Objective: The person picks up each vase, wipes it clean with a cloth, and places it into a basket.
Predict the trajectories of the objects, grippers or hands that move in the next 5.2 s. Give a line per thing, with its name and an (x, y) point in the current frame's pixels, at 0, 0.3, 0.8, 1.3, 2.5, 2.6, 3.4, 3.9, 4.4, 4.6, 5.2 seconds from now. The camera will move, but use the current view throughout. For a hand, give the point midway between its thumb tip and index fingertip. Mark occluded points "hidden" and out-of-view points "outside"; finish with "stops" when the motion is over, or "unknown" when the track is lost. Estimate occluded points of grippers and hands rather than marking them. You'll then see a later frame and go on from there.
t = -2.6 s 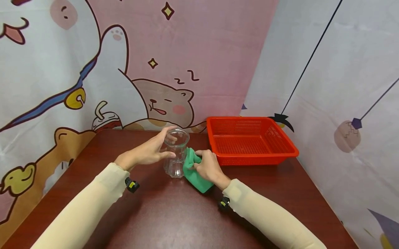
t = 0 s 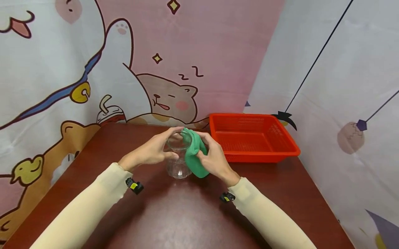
green cleaning cloth: (196, 156) (196, 156) (195, 161) (197, 168) (201, 176) (201, 176) (198, 165) (198, 154) (197, 155) (197, 155) (195, 160)
right hand: (197, 141) (196, 142) (194, 147) (196, 153) (198, 166) (197, 165) (195, 148) (197, 139) (197, 140) (197, 141) (198, 150)

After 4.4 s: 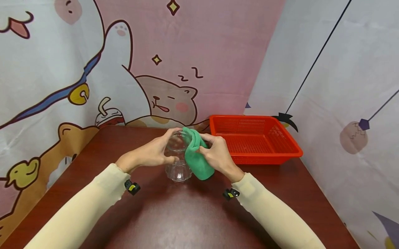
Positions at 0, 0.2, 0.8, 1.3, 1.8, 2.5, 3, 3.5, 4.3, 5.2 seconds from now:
green cleaning cloth: (198, 156) (197, 157) (195, 162) (198, 171) (200, 177) (201, 178) (200, 178) (200, 171) (199, 156) (198, 156)
right hand: (197, 142) (197, 142) (198, 152) (196, 159) (201, 170) (202, 169) (201, 166) (199, 155) (198, 141) (198, 145)

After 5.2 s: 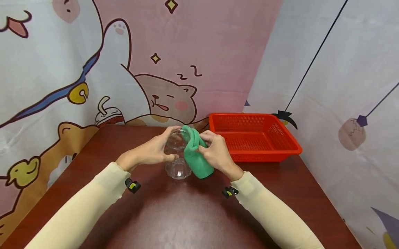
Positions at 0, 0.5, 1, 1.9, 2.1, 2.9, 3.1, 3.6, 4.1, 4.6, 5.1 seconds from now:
green cleaning cloth: (197, 154) (195, 161) (198, 170) (201, 177) (201, 176) (199, 170) (199, 168) (196, 156) (197, 151) (196, 151) (194, 158)
right hand: (197, 143) (195, 153) (198, 161) (197, 171) (198, 170) (196, 157) (196, 153) (195, 143) (196, 140) (193, 140) (192, 148)

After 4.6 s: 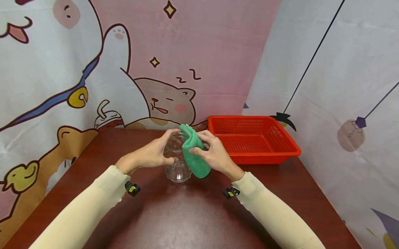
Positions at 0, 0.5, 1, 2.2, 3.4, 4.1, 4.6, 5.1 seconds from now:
green cleaning cloth: (195, 154) (194, 160) (196, 168) (201, 179) (202, 179) (199, 170) (196, 162) (200, 151)
right hand: (192, 143) (191, 151) (192, 158) (197, 174) (198, 171) (195, 158) (194, 149) (201, 140)

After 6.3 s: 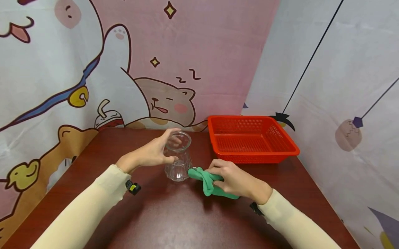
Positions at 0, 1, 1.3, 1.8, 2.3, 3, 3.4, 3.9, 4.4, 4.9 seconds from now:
green cleaning cloth: (213, 185) (206, 198) (206, 198) stops
right hand: (212, 180) (198, 199) (196, 199) (199, 192) (229, 157) (257, 140) (266, 138) (274, 137) stops

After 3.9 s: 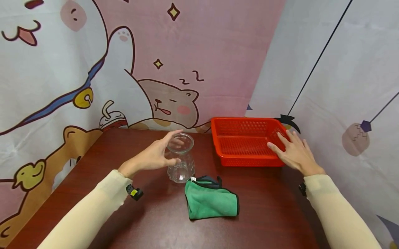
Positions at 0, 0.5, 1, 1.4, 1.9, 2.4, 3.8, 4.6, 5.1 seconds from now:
clear glass vase: (181, 158) (182, 158) (181, 158) (181, 157) (181, 157) (181, 146) (228, 118) (244, 123) (246, 129)
left hand: (186, 146) (186, 145) (183, 149) (187, 158) (186, 159) (185, 147) (234, 115) (250, 122) (252, 127)

